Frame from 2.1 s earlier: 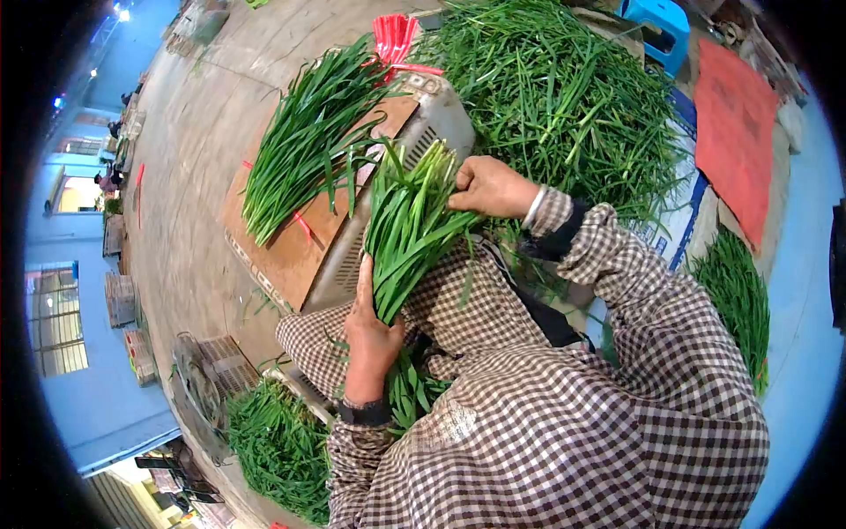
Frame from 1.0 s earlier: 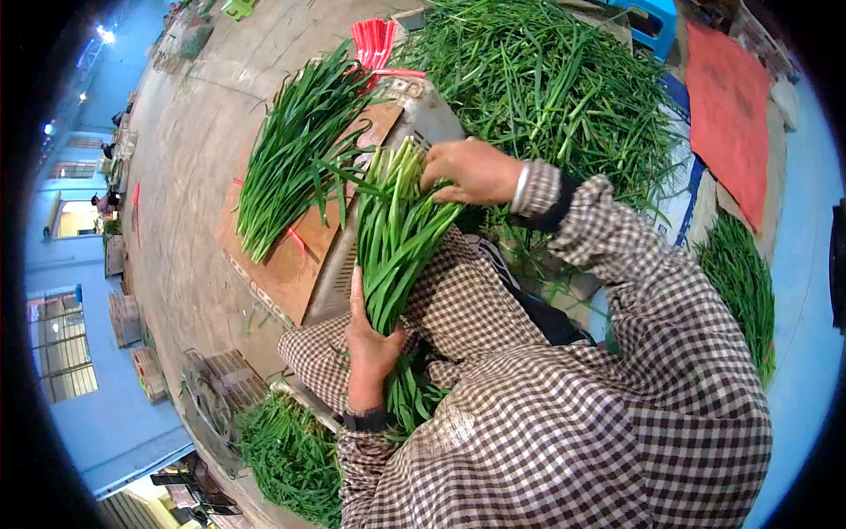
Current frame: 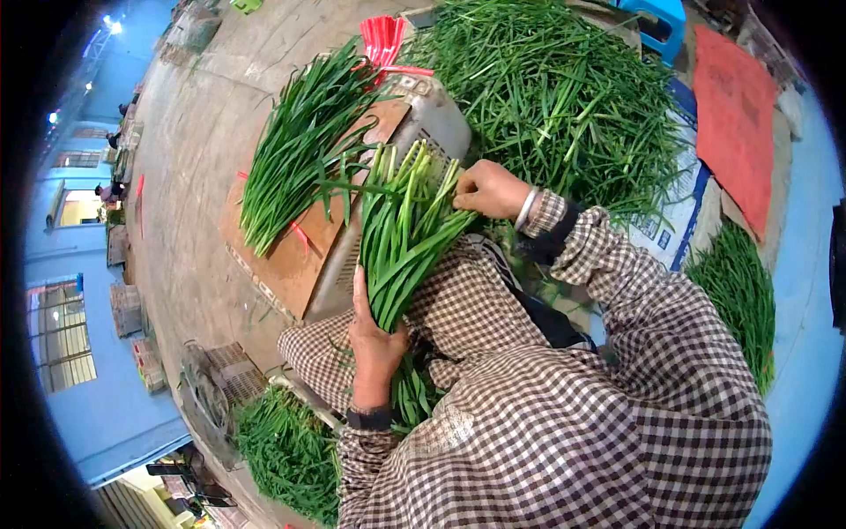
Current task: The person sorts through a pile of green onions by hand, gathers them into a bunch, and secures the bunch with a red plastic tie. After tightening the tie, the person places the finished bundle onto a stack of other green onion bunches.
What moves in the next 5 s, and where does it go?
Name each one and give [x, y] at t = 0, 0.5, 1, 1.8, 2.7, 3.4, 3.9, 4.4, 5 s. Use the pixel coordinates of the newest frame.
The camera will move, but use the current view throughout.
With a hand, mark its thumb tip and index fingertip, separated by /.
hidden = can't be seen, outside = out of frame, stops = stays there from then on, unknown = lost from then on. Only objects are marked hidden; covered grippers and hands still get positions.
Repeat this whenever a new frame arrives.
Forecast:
thick bunch of green onions: [400, 258] [400, 258] [396, 260] [398, 257] [406, 264] [404, 272] [400, 274] [406, 275] [408, 275]
left hand: [397, 317]/[356, 265] [396, 316]/[356, 262] [399, 314]/[346, 265] [401, 313]/[344, 267] [402, 322]/[380, 298] [375, 322]/[349, 293] [381, 317]/[344, 290] [381, 321]/[350, 284] [380, 317]/[355, 283]
right hand: [455, 201]/[462, 196] [500, 126]/[505, 111] [448, 176]/[452, 178] [451, 165]/[447, 152] [446, 152]/[424, 126] [516, 165]/[517, 172] [427, 194]/[426, 160] [477, 140]/[485, 122] [456, 181]/[468, 182]

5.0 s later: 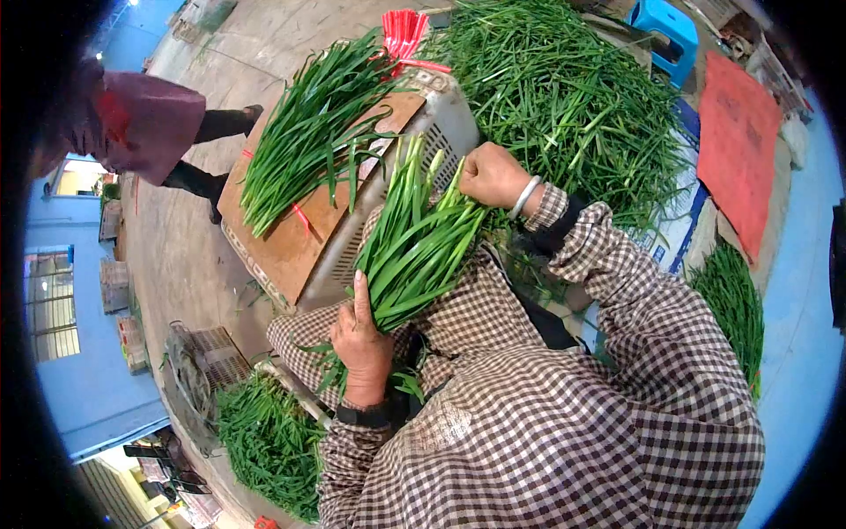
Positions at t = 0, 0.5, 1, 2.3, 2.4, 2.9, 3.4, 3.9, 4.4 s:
thick bunch of green onions: [410, 267] [406, 267] [382, 266] [397, 268] [396, 266] [399, 264] [400, 266] [411, 263] [400, 268]
left hand: [378, 308]/[357, 271] [382, 310]/[352, 272] [338, 284]/[311, 255] [358, 292]/[343, 260] [359, 291]/[345, 259] [355, 292]/[349, 260] [360, 290]/[334, 260] [350, 293]/[352, 260] [348, 289]/[343, 262]
right hand: [466, 178]/[477, 180] [510, 125]/[522, 107] [512, 305]/[494, 293] [484, 214]/[475, 210] [482, 210]/[476, 209] [576, 103]/[569, 103] [474, 168]/[476, 179] [478, 190]/[465, 168] [507, 303]/[492, 292]

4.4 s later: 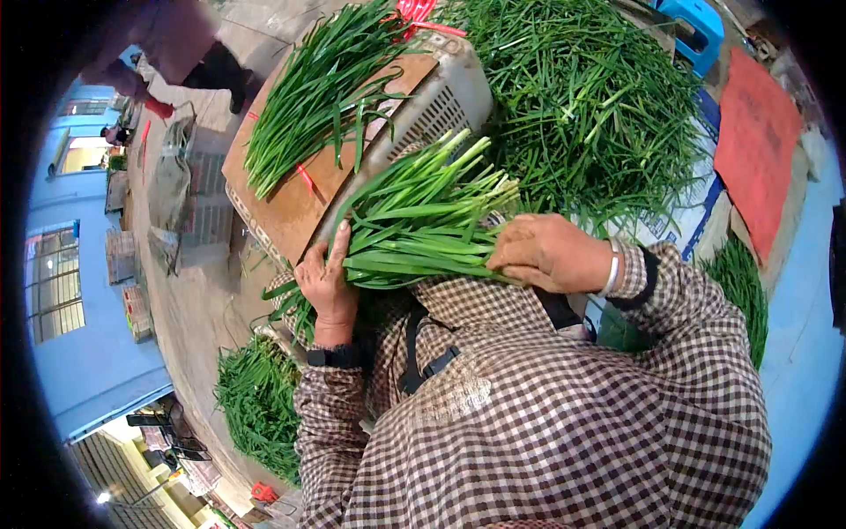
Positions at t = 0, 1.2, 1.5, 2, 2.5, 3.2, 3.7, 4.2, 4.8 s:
thick bunch of green onions: [403, 231] [404, 234] [405, 233] [403, 239] [379, 245] [236, 193] [292, 169] [276, 182] [300, 135]
left hand: [348, 251]/[343, 222] [348, 251]/[349, 223] [347, 254]/[351, 225] [340, 257]/[330, 218] [324, 250]/[331, 204] [193, 207]/[145, 178] [332, 235]/[355, 219] [324, 217]/[354, 174] [353, 233]/[369, 192]
right hand: [512, 273]/[498, 261] [505, 212]/[500, 199] [509, 143]/[505, 128] [440, 178]/[445, 176] [483, 283]/[450, 183] [379, 210]/[356, 176] [362, 194]/[363, 207] [353, 222]/[354, 251] [376, 353]/[237, 305]

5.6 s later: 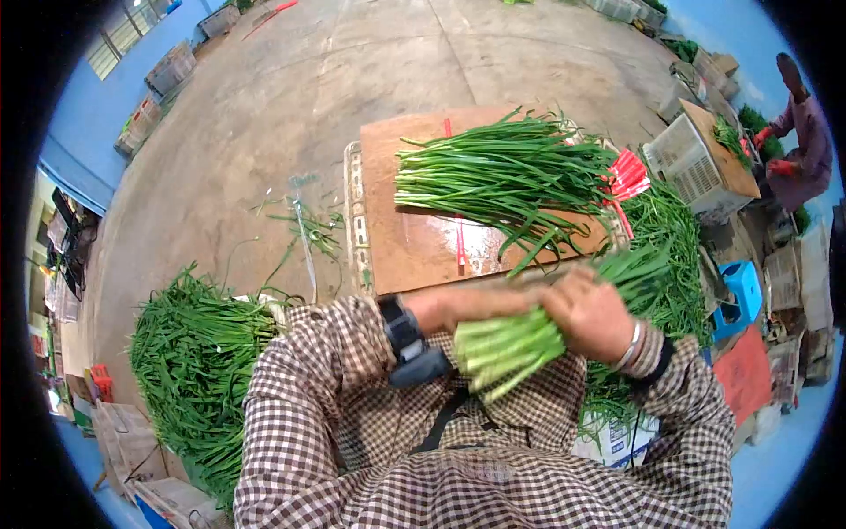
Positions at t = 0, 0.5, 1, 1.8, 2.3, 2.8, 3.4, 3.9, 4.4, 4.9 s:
thick bunch of green onions: [575, 307] [474, 160] [486, 166] [491, 180] [489, 188] [478, 189] [477, 189] [487, 184] stops
loose bunch of trimmed green onions: [502, 172] [502, 172] [483, 177] [490, 184] [488, 193] [480, 195] [479, 195] [487, 192] stops
left hand: [533, 300]/[541, 314] [346, 129]/[354, 128] [414, 144]/[395, 123] [448, 203]/[447, 130] [442, 202]/[450, 147] [437, 204]/[446, 169] [442, 181]/[443, 177] [452, 208]/[453, 163] [219, 456]/[219, 452] [274, 465]/[279, 462]
right hand: [553, 309]/[541, 288] [463, 147]/[459, 134] [463, 183]/[446, 133] [455, 181]/[458, 154] [457, 189]/[443, 160] [464, 201]/[449, 156] [467, 208]/[445, 151] [490, 192]/[464, 168] [357, 241]/[340, 217] [271, 441]/[247, 421]

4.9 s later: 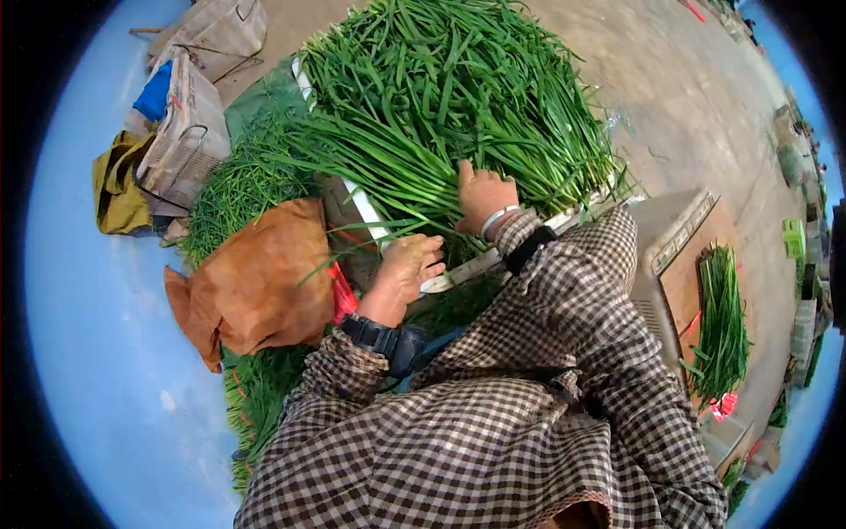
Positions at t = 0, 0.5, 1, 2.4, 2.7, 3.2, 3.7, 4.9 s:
small handful of green onions: [390, 165] [410, 155] [436, 155] [627, 79] [745, 192] [740, 279] [726, 309] [724, 327]
left hand: [433, 234]/[432, 234] [455, 238]/[451, 217] [469, 243]/[460, 224] [502, 254]/[515, 212] [524, 276]/[543, 239] [683, 338]/[688, 325] [708, 259]/[710, 251] [698, 315]/[699, 304]
right hand: [462, 216]/[473, 177] [487, 195]/[489, 191] [476, 213]/[481, 205] [671, 134]/[671, 127] [742, 258]/[742, 260] [701, 350]/[702, 333] [685, 368]/[680, 369] [678, 361]/[673, 371]

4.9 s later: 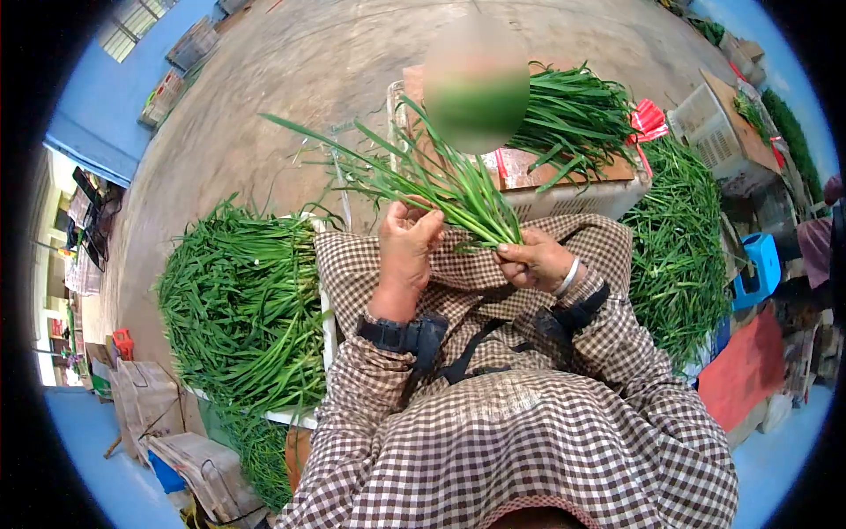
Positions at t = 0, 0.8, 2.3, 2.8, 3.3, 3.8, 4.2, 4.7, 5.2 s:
small handful of green onions: [443, 192] [423, 204] [513, 296] [559, 295] [557, 284] [555, 286] [557, 288] [560, 292] [558, 298]
left hand: [439, 207]/[430, 199] [256, 310]/[251, 305] [526, 335]/[533, 300] [565, 306]/[570, 306] [544, 290]/[554, 299] [544, 297]/[551, 303] [548, 301]/[555, 304] [554, 307]/[557, 307] [562, 321]/[562, 305]
right hand: [498, 242]/[508, 252] [486, 256]/[482, 253] [599, 259]/[604, 250] [629, 242]/[617, 229] [644, 249]/[637, 248] [616, 260]/[610, 270] [651, 236]/[644, 251] [646, 221]/[641, 229] [596, 246]/[602, 229]

